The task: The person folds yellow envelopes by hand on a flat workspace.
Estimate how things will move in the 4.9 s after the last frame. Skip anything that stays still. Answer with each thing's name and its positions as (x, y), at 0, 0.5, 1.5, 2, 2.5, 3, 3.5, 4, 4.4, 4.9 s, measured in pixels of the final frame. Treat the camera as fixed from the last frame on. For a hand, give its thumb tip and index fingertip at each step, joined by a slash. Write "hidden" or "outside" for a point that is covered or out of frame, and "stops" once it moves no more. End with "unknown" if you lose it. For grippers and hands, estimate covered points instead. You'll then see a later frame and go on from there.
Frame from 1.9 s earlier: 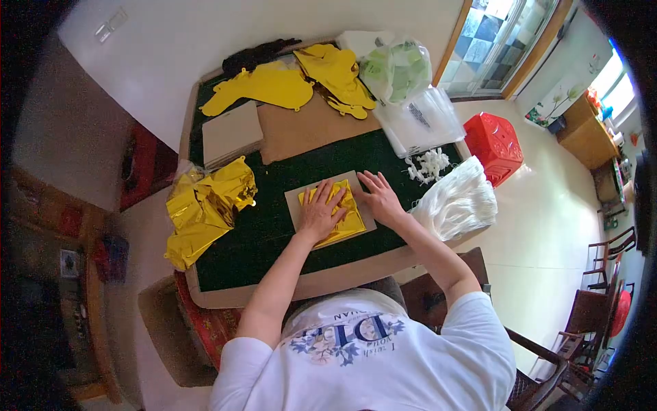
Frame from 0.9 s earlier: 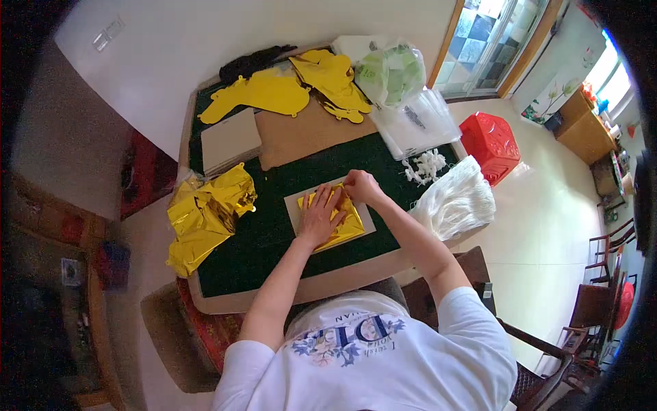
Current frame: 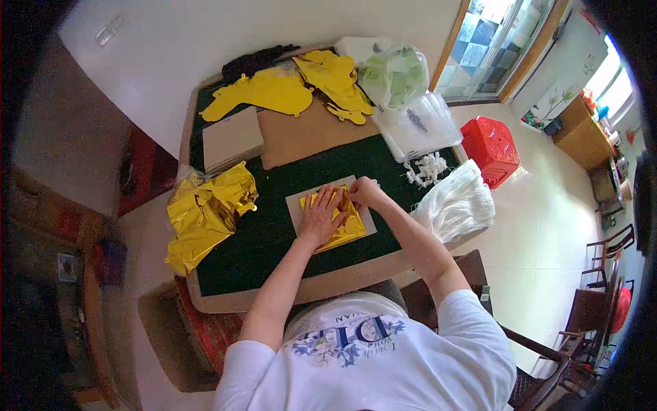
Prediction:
right hand: (350, 197)/(353, 194) (348, 193)/(352, 190) (348, 188)/(351, 186) (347, 184)/(350, 183) (350, 193)/(351, 193) (357, 203)/(358, 200) (351, 206)/(357, 198) (350, 205)/(353, 198) (351, 208)/(352, 199) (355, 213)/(351, 210)

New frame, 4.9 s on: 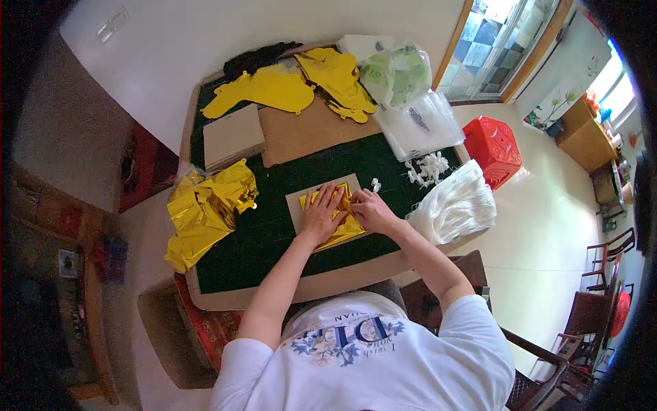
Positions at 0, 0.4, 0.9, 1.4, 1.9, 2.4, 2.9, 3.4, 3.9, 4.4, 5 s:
right hand: (355, 212)/(351, 209) (364, 211)/(358, 206) (357, 208)/(361, 204) (351, 193)/(355, 192) (325, 213)/(327, 186) (330, 208)/(338, 185) (335, 208)/(340, 187) stops

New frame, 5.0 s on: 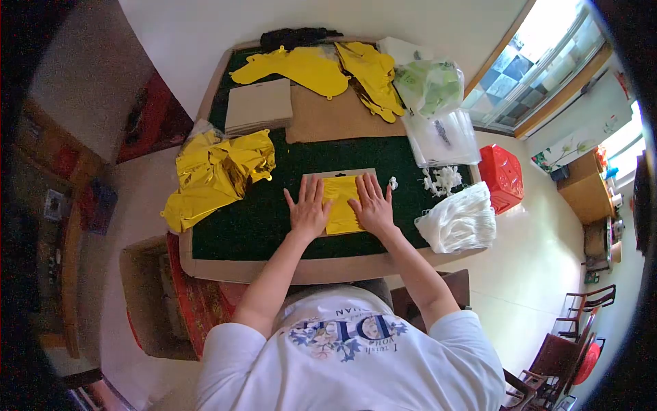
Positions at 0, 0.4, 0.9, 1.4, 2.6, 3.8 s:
clear plastic packaging bag: hidden hidden hidden (445, 137) (388, 159) (265, 63)
left hand: (331, 203)/(320, 178) (321, 196)/(318, 174) (327, 203)/(317, 174) (306, 188)/(295, 170) (304, 188)/(296, 175) (304, 183)/(302, 171)
right hand: (352, 200)/(361, 178) (347, 197)/(358, 174) (393, 198)/(395, 184) (426, 149)/(435, 144) (413, 130)/(413, 126) (395, 175)/(394, 171)

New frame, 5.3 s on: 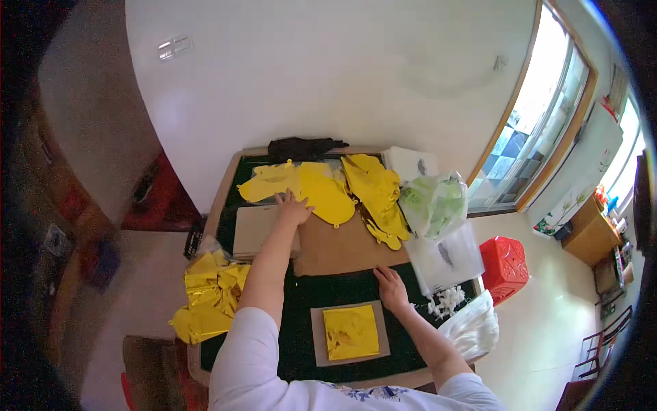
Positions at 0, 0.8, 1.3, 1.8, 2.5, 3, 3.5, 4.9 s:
clear plastic packaging bag: (275, 183) (316, 216) (331, 280) (334, 274) (334, 274) (338, 291) (338, 285) (344, 297)
left hand: (314, 206)/(307, 198) (328, 229)/(327, 227) (342, 302)/(345, 298) (308, 318)/(310, 308) (304, 314)/(309, 301) (305, 330)/(310, 319) (315, 311)/(320, 302) (336, 318)/(336, 317)
right hand: (382, 283)/(376, 270) (381, 283)/(375, 271) (353, 293)/(348, 294) (381, 298)/(387, 295) (386, 321)/(389, 318) (390, 321)/(393, 316) (394, 327)/(397, 322) (386, 328)/(388, 322)

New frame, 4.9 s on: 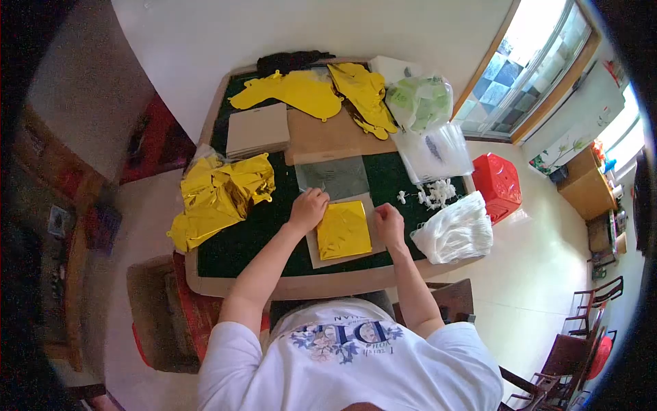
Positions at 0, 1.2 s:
folded gold foil sheet: (343, 229) (330, 241)
brown cardboard backing card: (344, 229) (331, 239)
left hand: (326, 201)/(326, 201) (293, 206)/(289, 201)
right hand: (377, 213)/(379, 208) (365, 202)/(362, 201)

